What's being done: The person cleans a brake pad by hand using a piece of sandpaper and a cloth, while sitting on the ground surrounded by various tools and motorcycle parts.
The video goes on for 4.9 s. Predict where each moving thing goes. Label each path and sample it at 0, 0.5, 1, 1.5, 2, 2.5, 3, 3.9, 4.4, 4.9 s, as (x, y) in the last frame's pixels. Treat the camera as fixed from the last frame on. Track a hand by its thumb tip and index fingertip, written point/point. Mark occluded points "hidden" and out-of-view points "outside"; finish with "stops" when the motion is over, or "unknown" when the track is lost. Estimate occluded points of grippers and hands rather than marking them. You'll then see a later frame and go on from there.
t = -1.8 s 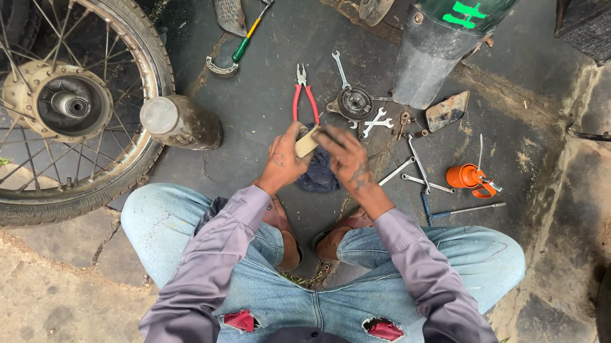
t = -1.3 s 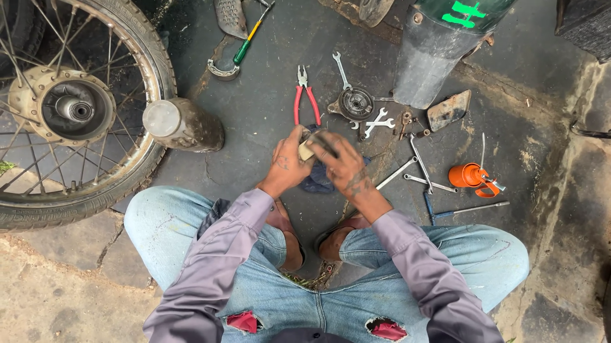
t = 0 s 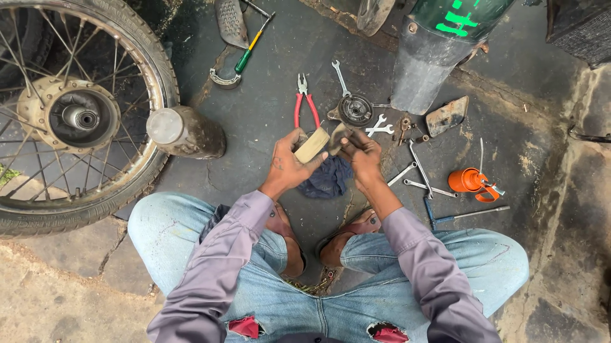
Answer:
small piece of sandpaper: (338, 138) (335, 138) (323, 134) (320, 145) (321, 145) (318, 146) (314, 147) (327, 140) stops
left hand: (325, 155)/(308, 148) (319, 149)/(307, 142) (315, 152)/(307, 144) (314, 154)/(305, 141) (313, 154)/(304, 143) (322, 158)/(310, 135) (316, 155)/(304, 137) (316, 158)/(306, 134) (315, 158)/(308, 137) (315, 158)/(308, 142)
right hand: (343, 139)/(341, 128) (336, 142)/(341, 123) (335, 148)/(321, 134) (333, 162)/(314, 145) (333, 165)/(314, 144) (339, 146)/(326, 133) (335, 169)/(313, 156) (337, 162)/(316, 149) stops

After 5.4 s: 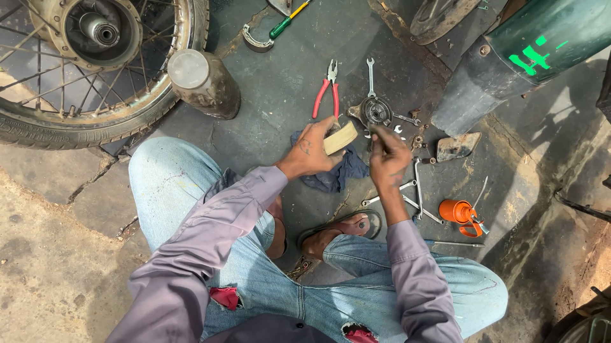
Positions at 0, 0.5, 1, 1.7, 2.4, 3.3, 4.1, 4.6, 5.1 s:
curved brake shoe with tan lining: (340, 138) (338, 133) (341, 136) (337, 136) (333, 136) (330, 137) (330, 136) (326, 132) (329, 140)
small piece of sandpaper: (374, 135) (381, 132) (368, 140) (354, 134) (350, 136) (342, 142) (337, 141) hidden hidden
left hand: (342, 152)/(338, 131) (348, 148)/(337, 133) (349, 151)/(341, 132) (338, 146)/(334, 128) (334, 147)/(329, 128) (330, 147)/(327, 128) (330, 145)/(330, 128) (330, 141)/(332, 126) (336, 145)/(336, 130)
right hand: (376, 136)/(373, 124) (390, 135)/(398, 118) (365, 142)/(364, 134) (363, 150)/(354, 130) (360, 154)/(351, 134) (352, 163)/(342, 141) (344, 167)/(334, 142) (344, 167)/(334, 137) (343, 166)/(336, 135)

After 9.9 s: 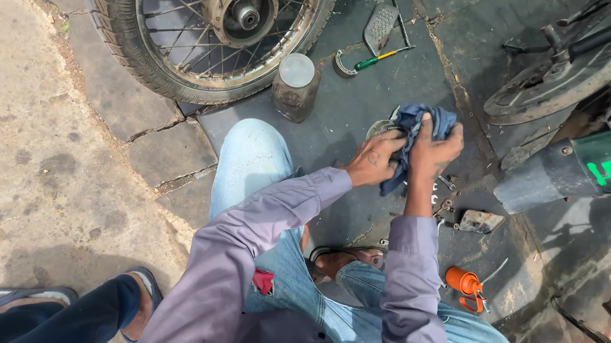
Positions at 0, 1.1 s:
dark blue cloth: (420, 136) (416, 166)
left hand: (391, 163)/(408, 141) (388, 118)/(400, 122)
right hand: (428, 116)/(436, 126) (391, 176)/(403, 174)

